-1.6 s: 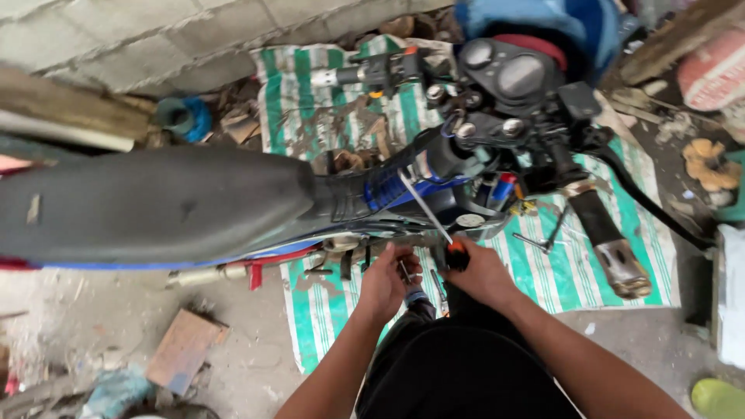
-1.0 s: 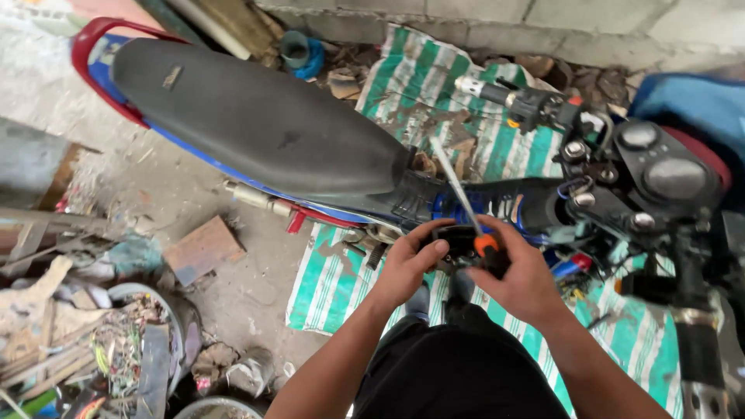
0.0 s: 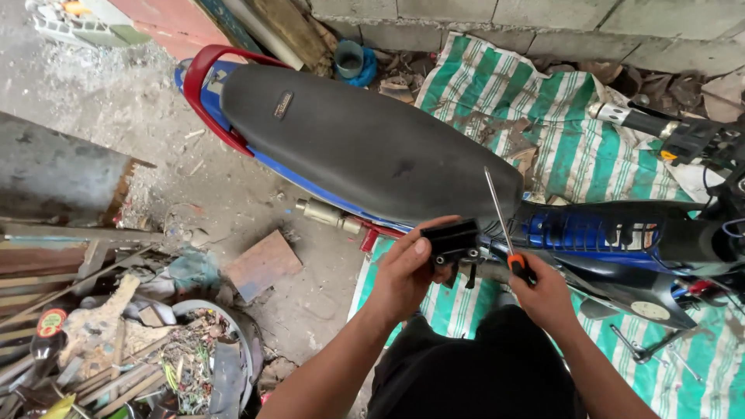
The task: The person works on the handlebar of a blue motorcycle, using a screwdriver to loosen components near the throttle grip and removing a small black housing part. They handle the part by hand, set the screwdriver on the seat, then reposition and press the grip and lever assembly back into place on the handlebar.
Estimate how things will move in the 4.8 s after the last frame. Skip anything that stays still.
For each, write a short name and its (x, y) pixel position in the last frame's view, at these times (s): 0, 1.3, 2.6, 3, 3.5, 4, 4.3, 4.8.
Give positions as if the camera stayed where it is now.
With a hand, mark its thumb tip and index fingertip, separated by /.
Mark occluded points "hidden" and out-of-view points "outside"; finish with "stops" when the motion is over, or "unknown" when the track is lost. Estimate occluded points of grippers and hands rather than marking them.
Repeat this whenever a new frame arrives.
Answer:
orange and black screwdriver: (508, 237) (411, 153) stops
black plastic housing half: (451, 241) (351, 225) (431, 207) (403, 190) (414, 215) (423, 215) (420, 218) (404, 217)
long silver screw: hidden hidden hidden (465, 225) (463, 226) (456, 219) (447, 224) (425, 247)
left hand: (428, 242)/(455, 225) (331, 226)/(355, 217) (403, 211)/(429, 192) (374, 194)/(401, 175) (386, 218)/(406, 194) (400, 214)/(415, 196) (398, 217)/(413, 196) (381, 227)/(399, 203)
right hand: (513, 279)/(511, 257) (403, 155)/(426, 151) (428, 234)/(439, 232) (468, 227)/(463, 206) (471, 222)/(468, 206) (466, 213)/(467, 201) (457, 222)/(459, 207) (430, 258)/(444, 247)

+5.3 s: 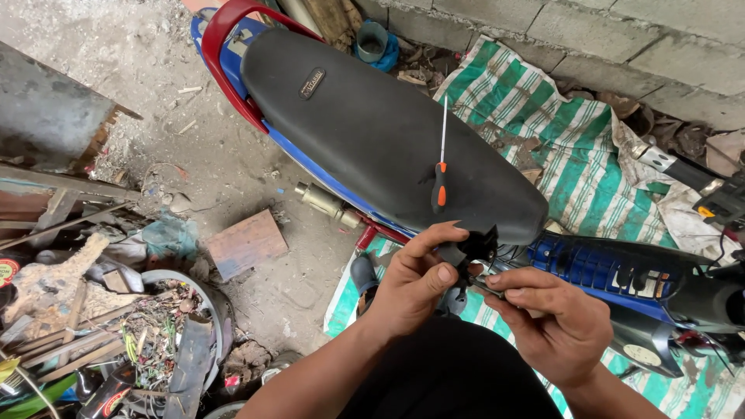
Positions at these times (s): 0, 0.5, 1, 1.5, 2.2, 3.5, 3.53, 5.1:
black plastic housing half: (468, 249) (461, 245) (459, 243) (453, 235) (445, 231) (450, 230) (450, 230) (452, 215)
long silver screw: (485, 287) (481, 280) (478, 277) (469, 272) (462, 265) (469, 255) (469, 255) (468, 238)
left hand: (450, 269)/(462, 236) (447, 271)/(454, 236) (445, 263)/(452, 232) (445, 265)/(449, 234) (447, 261)/(448, 232) (434, 237)/(440, 214) (435, 237)/(440, 215) (437, 220)/(442, 201)
right hand: (490, 308)/(512, 298) (485, 296)/(499, 288) (478, 292)/(494, 287) (472, 289)/(482, 275) (473, 261)/(470, 287) (479, 259)/(473, 249) (479, 259)/(474, 251) (664, 239)/(655, 236)

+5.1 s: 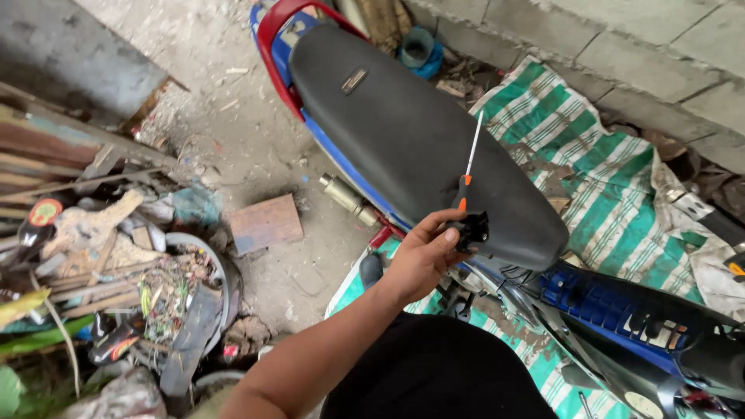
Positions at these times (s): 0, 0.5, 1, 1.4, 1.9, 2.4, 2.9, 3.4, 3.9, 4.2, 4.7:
black plastic housing half: (469, 230) (465, 229) (472, 239) (478, 252) (478, 256) (476, 253) (481, 251) (480, 247) (482, 250) stops
long silver screw: (481, 255) (478, 252) (489, 265) (498, 276) (496, 274) (495, 272) (499, 269) (502, 266) (504, 270) stops
long silver screw: hidden hidden (536, 294) (519, 261) (505, 266) (500, 267) (502, 263) (509, 261) (513, 264) stops
left hand: (453, 232)/(461, 215) (447, 229)/(457, 210) (448, 240)/(464, 221) (451, 248)/(468, 231) (458, 268)/(466, 242) (469, 277)/(472, 246) (474, 271)/(478, 244) (471, 266)/(475, 242) (471, 269)/(475, 247) stops

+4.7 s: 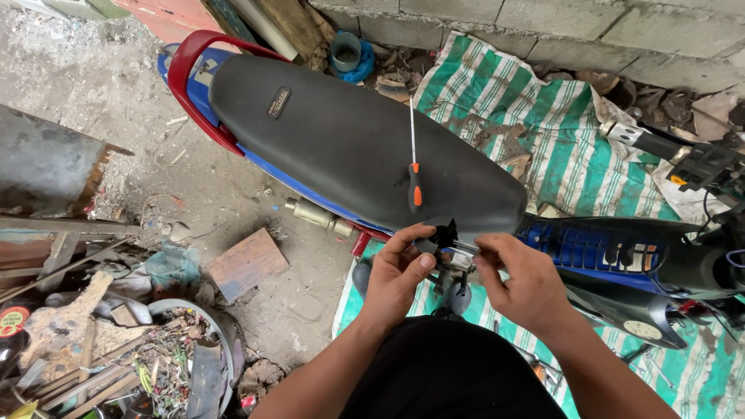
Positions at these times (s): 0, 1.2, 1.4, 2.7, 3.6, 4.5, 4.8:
black plastic housing half: (438, 239) (438, 241) (448, 236) (451, 231) (386, 156) (400, 162) (404, 164)
long silver screw: (467, 244) (460, 251) (473, 239) (474, 238) (400, 167) (405, 173) (407, 175)
left hand: (430, 259)/(430, 237) (440, 257)/(439, 238) (448, 258)/(446, 232) (447, 237)/(441, 217) (402, 144)/(383, 148) (445, 174)/(435, 154) (612, 295)/(611, 281)
right hand: (476, 258)/(478, 244) (466, 276)/(468, 277) (472, 271)/(474, 277) (482, 245)/(482, 242) (435, 198)/(436, 211) (517, 325)/(514, 329) (725, 402)/(734, 392)

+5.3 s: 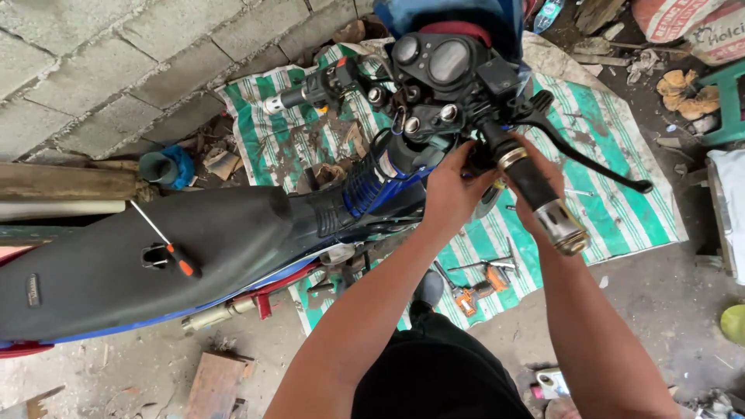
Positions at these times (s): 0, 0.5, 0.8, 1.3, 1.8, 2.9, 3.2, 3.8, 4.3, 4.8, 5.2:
black wired switch housing: (480, 161) (478, 160) (476, 159) (466, 163) (471, 166) (469, 161) (477, 168) (480, 164) (478, 177) (481, 176) (484, 176)
left hand: (500, 169)/(477, 141) (499, 168)/(480, 139) (498, 164)/(476, 137) (485, 173)/(465, 148) (473, 171)/(458, 148) (460, 173)/(467, 143) (475, 181)/(475, 152) (485, 178)/(474, 141) (512, 171)/(478, 153) (522, 156)/(479, 160) (523, 153)/(479, 161)
right hand: (501, 169)/(516, 133) (514, 155)/(510, 139) (516, 152)/(508, 140) (488, 167)/(483, 175) (484, 173)/(490, 171) (502, 197)/(525, 171) (522, 200)/(543, 173) (514, 201)/(541, 171) (556, 216)/(534, 207) (541, 166)/(526, 139) (525, 163)/(498, 143)

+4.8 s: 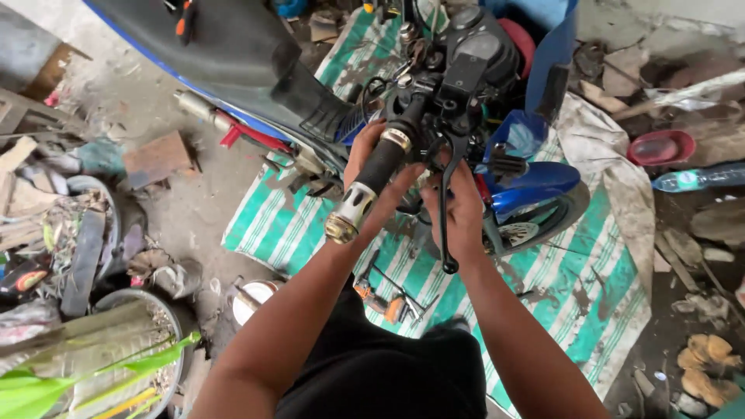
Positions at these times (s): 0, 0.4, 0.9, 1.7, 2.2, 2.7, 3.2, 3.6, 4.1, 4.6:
black wired switch housing: (392, 154) (396, 159) (401, 166) (392, 169) (402, 167) (394, 171) (409, 165) (379, 170) (367, 130) (415, 239)
left hand: (421, 162)/(386, 127) (423, 158)/(383, 126) (421, 174)/(409, 167) (410, 178)/(388, 161) (397, 161)/(390, 146) (391, 160)/(388, 151) (394, 156)/(393, 141) (375, 173)/(381, 153) (338, 119)/(350, 107) (373, 81)/(381, 61)
right hand: (424, 185)/(436, 150) (417, 169)/(419, 136) (419, 164)/(425, 134) (417, 178)/(408, 152) (413, 183)/(408, 148) (393, 176)/(401, 142) (397, 160)/(399, 148) (406, 163)/(404, 160) (388, 144)/(399, 152) (428, 266)/(427, 263)

